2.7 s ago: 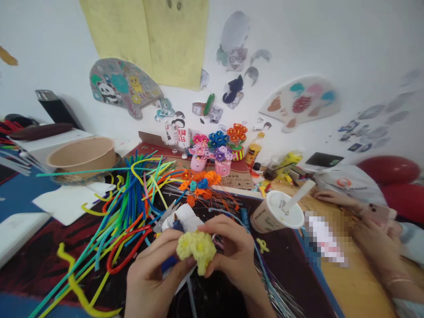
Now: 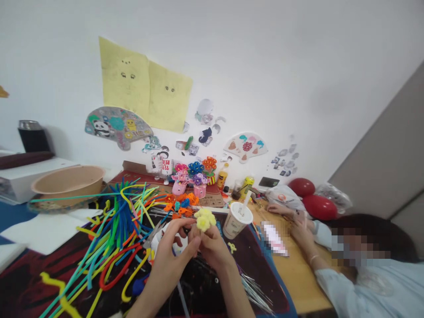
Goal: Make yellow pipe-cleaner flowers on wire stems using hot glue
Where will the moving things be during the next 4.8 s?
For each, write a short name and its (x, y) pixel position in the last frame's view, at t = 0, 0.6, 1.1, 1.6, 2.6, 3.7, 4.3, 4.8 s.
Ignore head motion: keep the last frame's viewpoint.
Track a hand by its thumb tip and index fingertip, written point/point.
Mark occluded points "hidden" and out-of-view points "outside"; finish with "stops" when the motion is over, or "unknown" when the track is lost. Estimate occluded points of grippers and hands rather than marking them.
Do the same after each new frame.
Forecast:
bunch of yellow pipe-cleaner flowers: (205, 220) (186, 232) (185, 237) (179, 241) (178, 242) (174, 243) (174, 240) (166, 226)
left hand: (197, 234)/(195, 226) (184, 240)/(183, 246) (183, 242)/(178, 252) (183, 245)/(178, 257) (185, 247)/(182, 251) (182, 248)/(177, 258) (177, 245)/(173, 257) (174, 235)/(173, 230)
right hand: (200, 236)/(194, 247) (191, 245)/(177, 252) (183, 249)/(179, 246) (186, 254)/(194, 248) (198, 242)/(193, 240) (195, 237)/(189, 242) (189, 244)/(190, 225) (255, 222)/(231, 228)

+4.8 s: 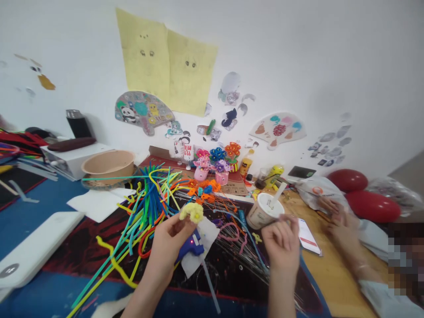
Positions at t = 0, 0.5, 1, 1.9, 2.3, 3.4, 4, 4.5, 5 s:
bunch of yellow pipe-cleaner flowers: (191, 213) (203, 214) (205, 211) (215, 209) (223, 217) hidden hidden hidden (222, 213)
left hand: (200, 223)/(198, 217) (211, 221)/(208, 217) (212, 220)/(208, 223) (171, 207)/(170, 206) (182, 194)/(183, 188) (196, 216)/(194, 219) (189, 219)/(189, 224) (191, 224)/(189, 228) (185, 222)/(189, 223)
right hand: (294, 221)/(263, 224) (205, 229)/(202, 227) (206, 227)/(201, 232) (219, 218)/(214, 223) (226, 224)/(221, 231) (202, 224)/(198, 234) (195, 227)/(192, 237) (200, 227)/(197, 237) (198, 222)/(191, 229)

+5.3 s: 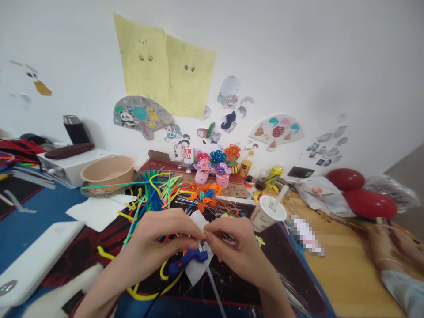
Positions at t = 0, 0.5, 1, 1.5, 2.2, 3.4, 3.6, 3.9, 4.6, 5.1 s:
short pale yellow pipe cleaner: (203, 235) (210, 241) (204, 237) (203, 241) (204, 245) (204, 237) (203, 235) (202, 234) (203, 226) (203, 221)
left hand: (199, 241)/(205, 241) (204, 247)/(204, 251) (198, 244)/(202, 248) (203, 240)/(203, 239) (211, 246)/(201, 255) (199, 238)/(199, 244) (197, 237)/(197, 241) (199, 235)/(198, 232) (201, 228)/(199, 232) (200, 224)/(199, 228)
right hand: (204, 235)/(202, 247) (209, 243)/(206, 254) (211, 240)/(204, 250) (209, 239)/(203, 250) (211, 250)/(201, 255) (209, 240)/(202, 253) (207, 239)/(200, 246) (210, 239)/(205, 243) (212, 230)/(206, 234) (212, 227)/(207, 231)

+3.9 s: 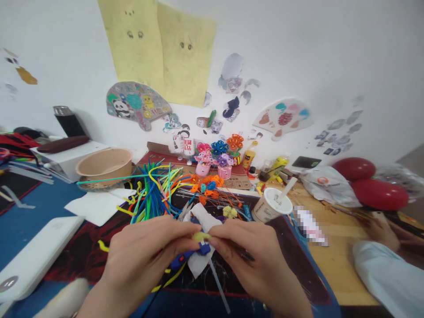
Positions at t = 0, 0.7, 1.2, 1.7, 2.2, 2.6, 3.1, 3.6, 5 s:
short pale yellow pipe cleaner: (201, 238) (203, 227) (203, 222) (206, 221) (208, 212) (210, 249) (204, 232) (211, 223) (212, 220)
left hand: (197, 241)/(197, 235) (201, 229)/(198, 234) (199, 225)/(198, 229) (205, 224)/(203, 236) (201, 218)/(202, 227) (201, 213)/(200, 227) (204, 220)/(200, 219) (198, 229)/(208, 229) (202, 231)/(214, 235)
right hand: (211, 242)/(205, 247) (212, 232)/(206, 236) (212, 228)/(207, 231) (215, 221)/(211, 224) (219, 214)/(212, 217) (213, 221)/(204, 230) (209, 215)/(211, 228) (213, 219)/(216, 225) (212, 232)/(217, 235)

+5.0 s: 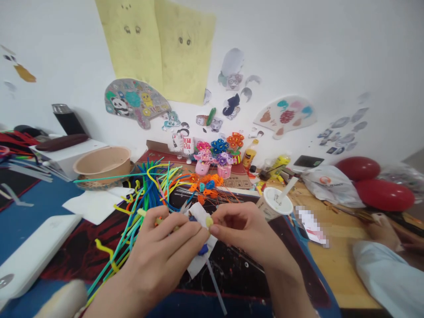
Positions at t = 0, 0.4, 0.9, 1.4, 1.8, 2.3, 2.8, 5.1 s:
short pale yellow pipe cleaner: (207, 222) (213, 245) (207, 234) (211, 245) (203, 230) (202, 244) (203, 251) (219, 197)
left hand: (196, 234)/(208, 237) (214, 237)/(208, 243) (201, 228)/(210, 237) (209, 231)/(203, 240) (204, 225)/(197, 239) (200, 232)/(197, 247) (207, 226)/(199, 244) (166, 259)/(164, 246)
right hand: (205, 236)/(212, 237) (210, 247)/(222, 254) (208, 233)/(208, 239) (201, 240)/(209, 251) (203, 237)/(205, 242) (203, 246)/(207, 249) (205, 249)/(207, 258) (224, 221)/(220, 228)

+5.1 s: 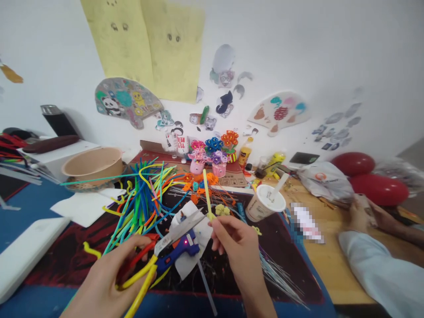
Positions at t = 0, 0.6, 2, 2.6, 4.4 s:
short pale yellow pipe cleaner: (207, 196) (203, 194) (178, 191) (170, 188) hidden
scissors with red and yellow handles: (159, 248) (162, 252) hidden (146, 247) hidden
left hand: (152, 262)/(151, 248) (155, 270)/(159, 251) unknown
right hand: (211, 221)/(208, 229) (208, 218)/(206, 228) (189, 211)/(191, 221) (178, 205)/(182, 218) (174, 198)/(177, 208)

